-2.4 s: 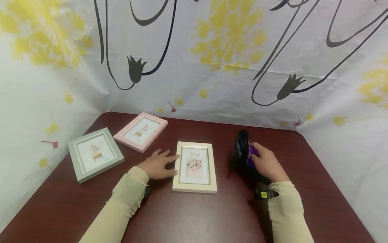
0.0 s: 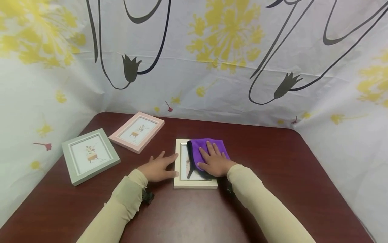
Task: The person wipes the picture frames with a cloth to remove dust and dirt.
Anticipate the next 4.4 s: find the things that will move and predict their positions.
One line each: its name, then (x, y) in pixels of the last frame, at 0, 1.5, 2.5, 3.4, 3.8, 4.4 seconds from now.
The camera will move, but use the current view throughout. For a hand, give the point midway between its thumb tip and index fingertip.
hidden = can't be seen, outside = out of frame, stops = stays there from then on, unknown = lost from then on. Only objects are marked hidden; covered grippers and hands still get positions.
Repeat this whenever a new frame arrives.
purple cloth with black trim: (208, 158) (199, 178) (199, 178) (198, 180) (200, 183) (210, 170)
right hand: (202, 155) (188, 182) (187, 182) (187, 185) (191, 185) (209, 167)

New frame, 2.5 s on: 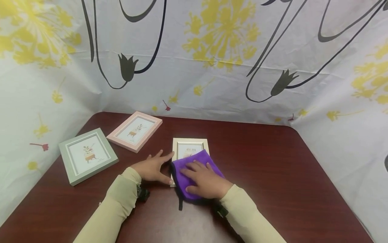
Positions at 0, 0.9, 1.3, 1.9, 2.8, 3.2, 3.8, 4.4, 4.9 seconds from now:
purple cloth with black trim: (197, 176) (196, 178) (198, 181) (208, 168) (202, 153) (198, 152) (199, 163) (199, 156) (196, 152)
right hand: (186, 180) (185, 183) (189, 184) (207, 165) (200, 151) (193, 150) (193, 168) (191, 159) (187, 149)

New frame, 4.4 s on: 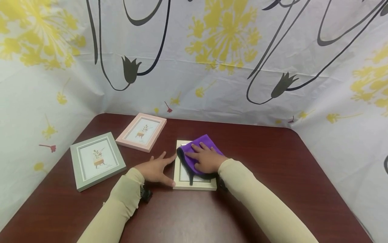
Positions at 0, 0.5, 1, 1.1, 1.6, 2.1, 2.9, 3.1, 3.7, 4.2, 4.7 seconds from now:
purple cloth with black trim: (201, 157) (198, 153) (198, 153) (198, 153) (200, 162) (201, 174) (213, 170) (222, 171) (265, 169) (266, 174) (267, 175)
right hand: (193, 160) (189, 150) (189, 150) (190, 152) (193, 162) (195, 175) (211, 167) (220, 166) (260, 167) (262, 173) (262, 174)

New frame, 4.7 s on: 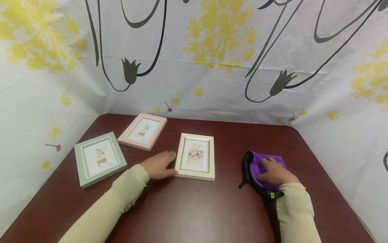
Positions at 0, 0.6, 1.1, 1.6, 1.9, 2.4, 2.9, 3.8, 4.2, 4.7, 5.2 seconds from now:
cream picture frame: (196, 156) (223, 138) (231, 137) stops
pink picture frame: (143, 131) (143, 131) (143, 131) (150, 134) (154, 135) (176, 143) (184, 160) (192, 174) stops
purple cloth with black trim: (265, 173) (264, 172) (265, 173) (264, 173) (264, 173) (264, 172) (264, 173) (253, 171) (238, 166) (205, 177) (205, 171)
left hand: (181, 163) (212, 145) unknown
right hand: (260, 171) (259, 171) (260, 170) (259, 170) (259, 170) (260, 170) (260, 170) (253, 169) (238, 161) (204, 178) (202, 171)

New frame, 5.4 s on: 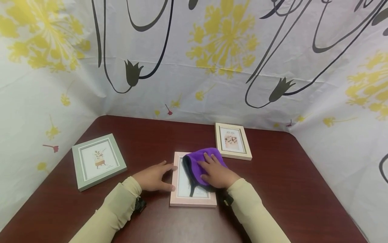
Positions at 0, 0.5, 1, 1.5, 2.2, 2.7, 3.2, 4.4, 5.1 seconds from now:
purple cloth with black trim: (206, 169) (205, 168) (206, 176) (205, 173) (204, 178) (205, 175) (206, 171) (196, 183) (194, 186)
right hand: (203, 169) (203, 168) (205, 177) (205, 174) (206, 180) (204, 176) (204, 171) (192, 183) (185, 196)

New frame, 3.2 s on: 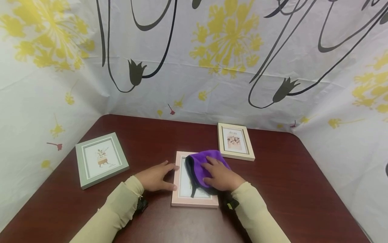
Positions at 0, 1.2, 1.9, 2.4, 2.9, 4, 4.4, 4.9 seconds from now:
purple cloth with black trim: (209, 171) (198, 183) (195, 186) (201, 178) (196, 186) (197, 185) (202, 178) (197, 186)
right hand: (206, 172) (194, 183) (187, 196) (194, 183) (187, 195) (188, 194) (193, 183) (187, 195)

